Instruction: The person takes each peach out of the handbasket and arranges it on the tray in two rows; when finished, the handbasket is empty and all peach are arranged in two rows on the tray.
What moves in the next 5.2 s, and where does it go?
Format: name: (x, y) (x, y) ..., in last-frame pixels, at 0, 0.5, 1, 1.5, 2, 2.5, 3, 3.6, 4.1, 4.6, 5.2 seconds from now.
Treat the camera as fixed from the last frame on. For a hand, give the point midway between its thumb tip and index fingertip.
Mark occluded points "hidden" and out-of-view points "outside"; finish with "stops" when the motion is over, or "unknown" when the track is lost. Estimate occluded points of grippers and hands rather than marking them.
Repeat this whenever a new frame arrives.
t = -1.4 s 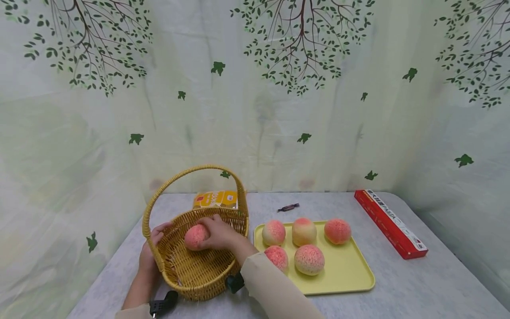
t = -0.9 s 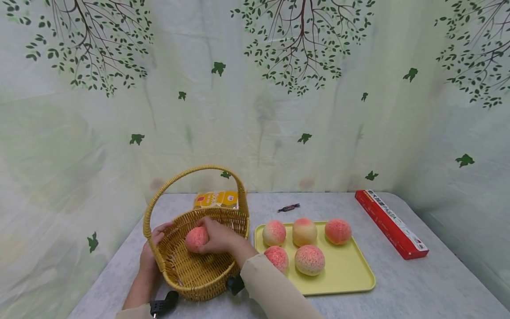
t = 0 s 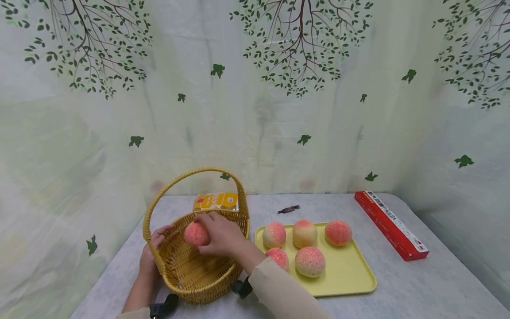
pink peach: (197, 234) (204, 232) (212, 231) (223, 228) (246, 222) (269, 220) (296, 219) (320, 226) (334, 235) (338, 245) (339, 256)
right hand: (189, 234) (196, 232) (204, 231) (216, 226) (241, 222) (264, 217) (290, 216) (315, 224) (328, 230) (331, 237) (331, 250)

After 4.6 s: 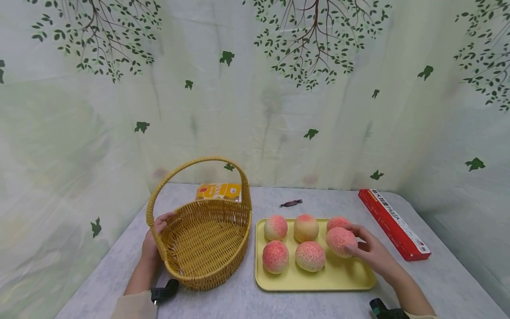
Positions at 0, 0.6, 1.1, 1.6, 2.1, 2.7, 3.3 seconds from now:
pink peach: (341, 242) (342, 253) (342, 258) stops
left hand: (164, 217) (164, 216) (165, 216) (165, 216) (164, 216) (157, 207) (145, 186)
right hand: (334, 234) (333, 246) (333, 250) (335, 247) (335, 246) (344, 229) (339, 210)

